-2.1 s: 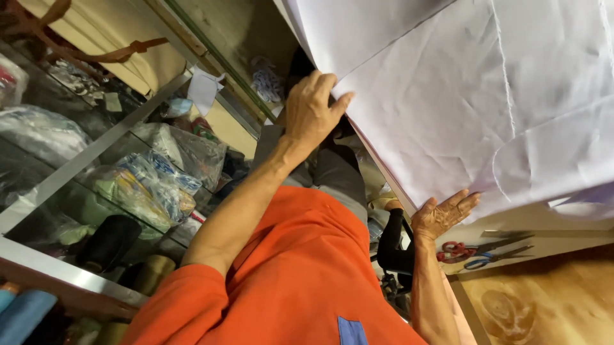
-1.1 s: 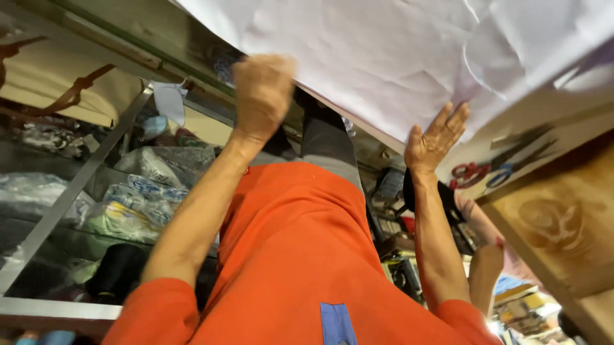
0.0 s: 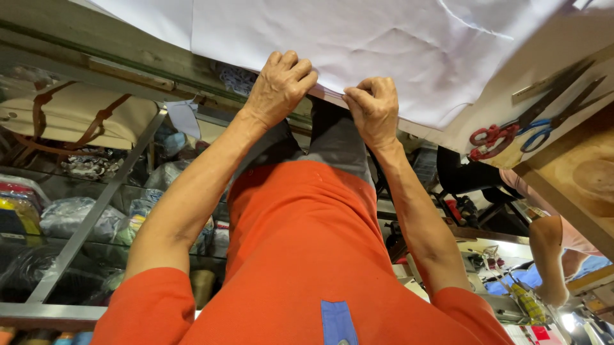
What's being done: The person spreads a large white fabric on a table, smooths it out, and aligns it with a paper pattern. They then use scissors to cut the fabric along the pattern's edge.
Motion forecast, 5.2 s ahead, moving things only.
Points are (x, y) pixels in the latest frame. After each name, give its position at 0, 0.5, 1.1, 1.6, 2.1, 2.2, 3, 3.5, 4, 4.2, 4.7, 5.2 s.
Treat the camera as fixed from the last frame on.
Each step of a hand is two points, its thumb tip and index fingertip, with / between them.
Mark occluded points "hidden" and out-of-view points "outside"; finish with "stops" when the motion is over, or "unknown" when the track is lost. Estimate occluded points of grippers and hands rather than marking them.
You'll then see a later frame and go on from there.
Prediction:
large white fabric: (350, 46) (311, 12) outside stops
blue-handled scissors: (555, 123) (555, 123) (555, 123) (555, 123) (548, 131) (549, 132) (458, 185) (425, 170) (438, 162) (445, 158) (449, 157) (479, 154)
left hand: (301, 68)/(306, 77) (332, 86)/(325, 74) (400, 90)/(425, 66) (471, 108)/(490, 74) (463, 100)/(488, 78) (468, 103)/(491, 81) (467, 111)/(487, 85) (455, 108)/(475, 81) (459, 113)/(482, 82) (453, 109)/(476, 79) (458, 115)/(475, 78) (454, 110)/(474, 78)
right hand: (346, 91)/(349, 90) (344, 101)/(352, 91) (498, 144)/(517, 140) (535, 140)/(563, 141) (536, 144)/(567, 143) (542, 150)/(572, 145) (457, 207)/(448, 188) (427, 193)/(411, 172) (449, 188)/(423, 161) (458, 184)/(431, 159) (462, 184)/(430, 165) (496, 180)/(459, 161)

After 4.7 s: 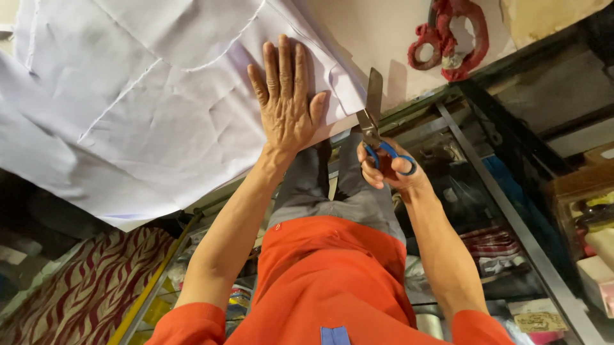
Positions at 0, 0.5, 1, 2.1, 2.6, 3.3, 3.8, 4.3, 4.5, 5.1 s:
large white fabric: (158, 105) (158, 105) (158, 105) (158, 105) (158, 105) (158, 105) (158, 105) (172, 118) (176, 119) (178, 115)
blue-handled scissors: (372, 135) (362, 122) (365, 111) (351, 94) (355, 95) (397, 163) (379, 161) (377, 171) (376, 170) (377, 164)
left hand: (325, 93)/(300, 49) (323, 91)/(300, 48) (324, 95)/(299, 49) (321, 90)/(296, 49) (322, 90)/(303, 48) (322, 88)/(301, 44) (330, 113)/(325, 90) (325, 111)/(324, 113) (324, 110)/(326, 110) (333, 113)/(331, 112)
right hand: (396, 164)/(359, 161) (387, 151)/(347, 151) (388, 137)/(346, 138) (367, 123)/(339, 128) (360, 128)/(348, 127) (385, 200)/(391, 180) (368, 193)/(374, 173) (367, 202)/(371, 182) (366, 201)/(371, 180) (365, 195)/(369, 177)

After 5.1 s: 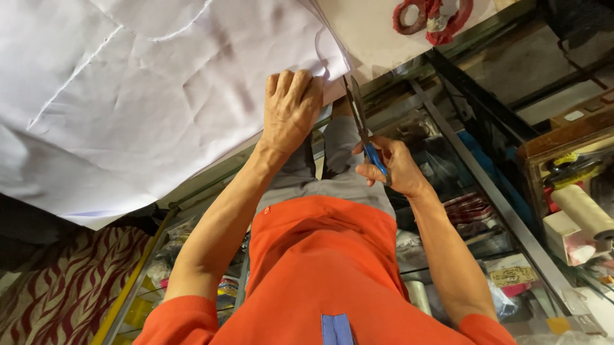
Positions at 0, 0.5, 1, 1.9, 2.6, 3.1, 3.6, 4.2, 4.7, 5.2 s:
blue-handled scissors: (365, 137) (365, 137) (367, 144) (365, 142) (367, 139) (360, 96) (359, 86) (385, 91) (372, 132) (371, 131)
right hand: (355, 170)/(357, 151) (355, 169)/(358, 151) (356, 181)/(359, 161) (355, 173)/(357, 157) (360, 170)/(361, 152) (355, 134)/(364, 127) (357, 125)/(363, 115) (377, 137)/(380, 120) (368, 165)/(377, 153) (367, 164)/(377, 154)

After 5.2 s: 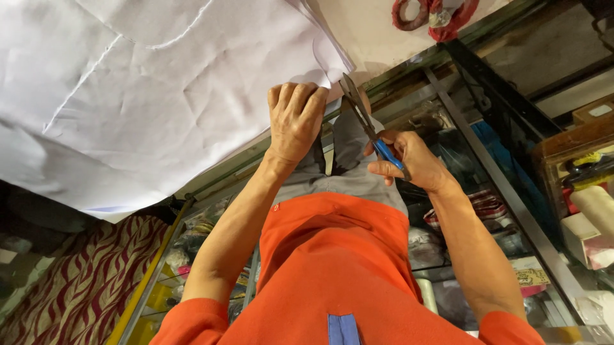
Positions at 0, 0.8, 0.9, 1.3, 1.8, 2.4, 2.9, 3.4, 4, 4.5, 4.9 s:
large white fabric: (153, 96) (134, 91) (136, 90) (139, 90) (141, 110) stops
blue-handled scissors: (371, 133) (370, 135) (370, 134) (370, 133) (371, 132) (366, 132) (347, 121) (345, 119) (339, 109) (334, 111) (327, 100)
left hand: (324, 91)/(325, 92) (248, 13)/outside (248, 15)/(228, 14) (239, 15)/(225, 16) (290, 64)/(291, 36) (312, 84)/(295, 40) (302, 80)/(290, 38) (298, 78)/(289, 38) (299, 79)/(290, 37) (274, 44)/(287, 13) (270, 30)/outside
right hand: (367, 167)/(378, 157) (366, 167)/(368, 157) (366, 168)/(368, 157) (367, 167)/(368, 154) (368, 168)/(368, 156) (360, 165)/(364, 149) (337, 155)/(346, 134) (334, 153)/(347, 140) (324, 145)/(339, 129) (322, 147)/(332, 133) (313, 138)/(328, 126)

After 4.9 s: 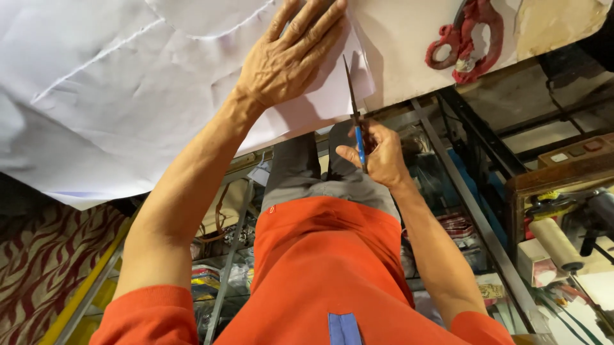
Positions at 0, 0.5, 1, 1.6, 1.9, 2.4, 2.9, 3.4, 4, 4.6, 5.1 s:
blue-handled scissors: (356, 117) (354, 116) (349, 112) (348, 113) (345, 110) (345, 111) (339, 108) (337, 101) (321, 96) (314, 94) (395, 136)
left hand: (322, 45)/(345, 20) (321, 47)/(345, 19) (319, 42)/(345, 17) (318, 40)/(345, 15) (327, 41)/(348, 19) (332, 46)/(352, 25) (331, 47)/(352, 24) (332, 46)/(353, 24) (330, 59)/(348, 27) (330, 67)/(347, 29) (327, 58)/(343, 26)
right hand: (338, 150)/(352, 141) (335, 146)/(345, 135) (327, 143)/(342, 133) (326, 141)/(342, 132) (321, 140)/(335, 133) (320, 137)/(331, 132) (313, 133)/(325, 130) (309, 125)/(323, 125) (288, 108)/(296, 116) (282, 98)/(283, 109) (359, 154)/(371, 152)

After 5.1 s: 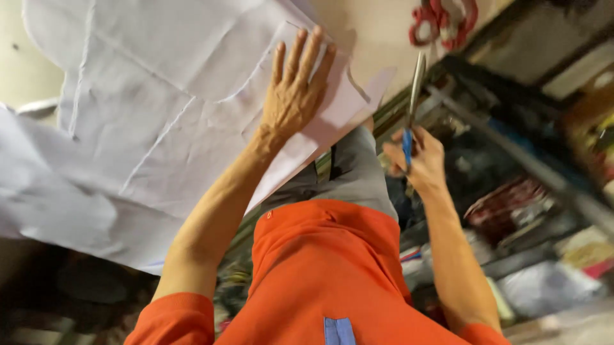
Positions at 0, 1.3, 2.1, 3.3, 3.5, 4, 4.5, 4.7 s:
blue-handled scissors: (411, 120) (381, 86) (372, 80) (347, 64) (345, 63) (339, 61) stops
left hand: (326, 77)/(330, 48) (317, 69)/(292, 41) (317, 68)/(291, 40) (312, 71)/(290, 41) (311, 71)/(289, 41) (309, 72)/(287, 40) (305, 75)/(282, 42) (304, 76)/(280, 44)
right hand: (383, 146)/(394, 142) (384, 124)/(390, 107) (373, 117)/(384, 98) (349, 103)/(364, 86) (349, 103)/(362, 86) (344, 101)/(356, 85) (341, 99)/(351, 82) (337, 102)/(349, 86)

